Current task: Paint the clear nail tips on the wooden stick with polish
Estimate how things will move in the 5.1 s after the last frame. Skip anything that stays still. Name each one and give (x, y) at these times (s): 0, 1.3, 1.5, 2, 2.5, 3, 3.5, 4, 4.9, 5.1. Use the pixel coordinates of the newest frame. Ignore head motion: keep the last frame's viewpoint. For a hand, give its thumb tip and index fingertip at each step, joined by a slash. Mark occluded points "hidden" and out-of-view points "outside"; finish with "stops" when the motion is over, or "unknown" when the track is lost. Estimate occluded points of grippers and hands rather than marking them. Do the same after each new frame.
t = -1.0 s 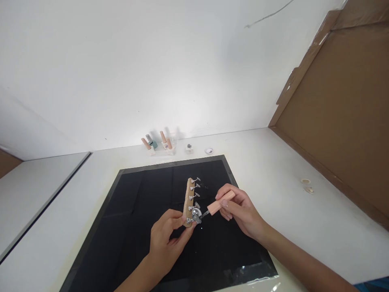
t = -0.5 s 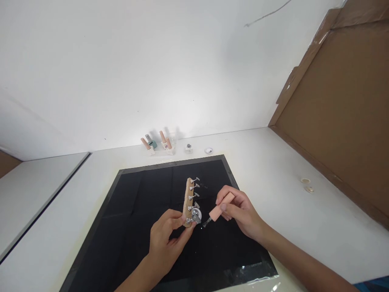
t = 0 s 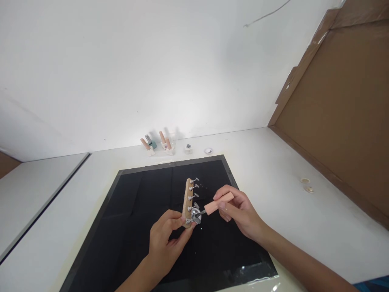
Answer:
peach nail polish brush cap: (218, 204) (216, 206) (218, 207) (222, 198) (237, 231) (225, 246) (224, 244) (224, 246) (218, 244) (220, 244)
left hand: (191, 223)/(187, 225) (192, 224)/(188, 225) (191, 224)/(188, 225) (191, 224)/(187, 228) (190, 226)/(187, 232) (190, 226)/(187, 234) (191, 225)/(187, 232) stops
right hand: (218, 201)/(216, 202) (216, 202)/(214, 204) (215, 203)/(216, 207) (223, 195)/(221, 197) (233, 234)/(229, 230) (227, 249)/(221, 241) (227, 248)/(223, 241) (227, 249)/(222, 244) (223, 246)/(216, 242) (224, 245)/(216, 243)

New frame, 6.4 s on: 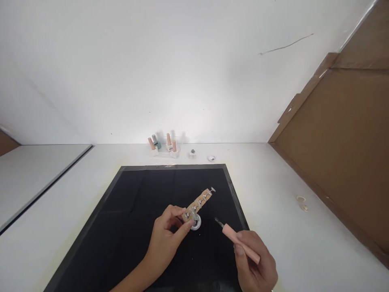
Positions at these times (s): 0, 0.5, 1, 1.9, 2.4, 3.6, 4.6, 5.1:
wooden stick with clear nail tips: (198, 204) (210, 209) stops
left hand: (192, 219)/(187, 218) (195, 222)/(192, 218) (196, 228)/(195, 225) stops
right hand: (239, 244)/(236, 238) (237, 249)/(234, 238) (236, 245)/(232, 239) (234, 244)/(230, 239) stops

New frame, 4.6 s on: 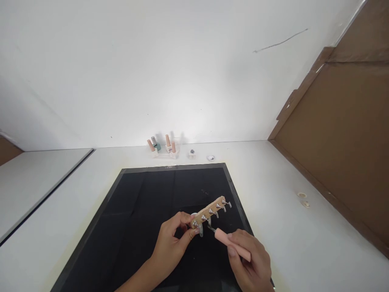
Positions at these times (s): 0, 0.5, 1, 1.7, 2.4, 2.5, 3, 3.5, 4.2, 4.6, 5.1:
wooden stick with clear nail tips: (209, 211) (209, 211) (209, 211) (209, 211) (208, 211) (209, 211) (209, 211) (208, 210) (204, 201) (212, 211) (214, 214)
peach nail polish brush cap: (230, 243) (232, 243) (232, 244) (233, 244) (234, 244) (232, 244) (234, 243) (250, 241) (238, 242) (224, 252) (221, 249)
left hand: (196, 226)/(196, 224) (196, 227)/(196, 224) (195, 227)/(196, 224) (195, 226)/(196, 224) (195, 227)/(196, 225) (195, 227)/(195, 224) (195, 228)/(196, 225) (195, 223)/(191, 220) (194, 216)/(184, 218) (202, 227)/(189, 222) (205, 232)/(191, 225)
right hand: (234, 244)/(228, 241) (234, 244)/(229, 240) (235, 243)/(229, 240) (236, 243)/(231, 240) (237, 244)/(231, 241) (236, 244)/(230, 241) (237, 242)/(232, 241) (252, 245)/(251, 236) (237, 247)/(232, 241) (231, 256)/(220, 253) (228, 251)/(216, 251)

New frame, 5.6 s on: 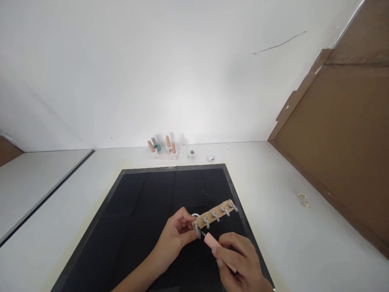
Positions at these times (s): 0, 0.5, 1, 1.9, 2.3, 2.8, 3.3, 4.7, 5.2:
peach nail polish brush cap: (219, 251) (220, 257) (219, 251) (218, 251) (221, 258) (221, 250) (220, 255) (219, 252) (221, 258)
right hand: (226, 252)/(213, 252) (224, 254)/(214, 263) (226, 252)/(212, 252) (225, 252)/(212, 255) (223, 253)/(216, 265) (226, 250)/(215, 253) (223, 253)/(215, 261) (225, 252)/(213, 255) (223, 253)/(217, 267)

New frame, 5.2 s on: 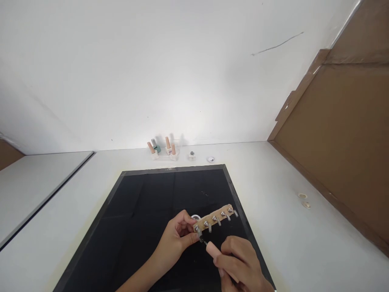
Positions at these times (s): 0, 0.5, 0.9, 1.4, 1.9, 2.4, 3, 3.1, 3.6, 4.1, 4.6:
right hand: (224, 254)/(217, 268) (222, 260)/(222, 281) (221, 259)/(222, 279) (223, 257)/(218, 273) (226, 257)/(217, 262) (228, 260)/(219, 263) (230, 258)/(220, 260) (228, 260)/(220, 266) (230, 258)/(220, 262) (229, 260)/(219, 260) (227, 256)/(217, 255)

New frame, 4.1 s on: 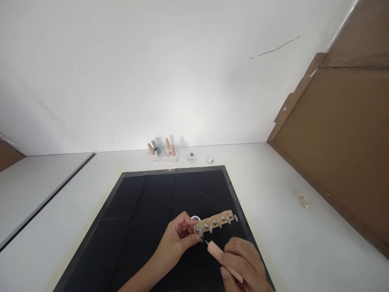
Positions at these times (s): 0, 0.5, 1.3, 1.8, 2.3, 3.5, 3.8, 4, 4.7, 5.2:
peach nail polish brush cap: (223, 260) (221, 256) (223, 249) (224, 255) (222, 251) (225, 249) (224, 251) (242, 244) (259, 225) (244, 218)
left hand: (204, 236)/(192, 230) (205, 237)/(193, 230) (202, 238)/(192, 231) (204, 237)/(193, 230) (203, 236)/(193, 229) (204, 236)/(193, 229) (204, 235)/(193, 229) (202, 231)/(193, 227) (191, 223)/(188, 217) (191, 222)/(190, 216)
right hand: (228, 261)/(218, 260) (226, 256)/(216, 255) (228, 254)/(218, 248) (229, 257)/(218, 254) (228, 253)/(217, 249) (228, 253)/(218, 247) (229, 254)/(218, 247) (242, 248)/(237, 238) (251, 233)/(253, 223) (236, 235)/(237, 218)

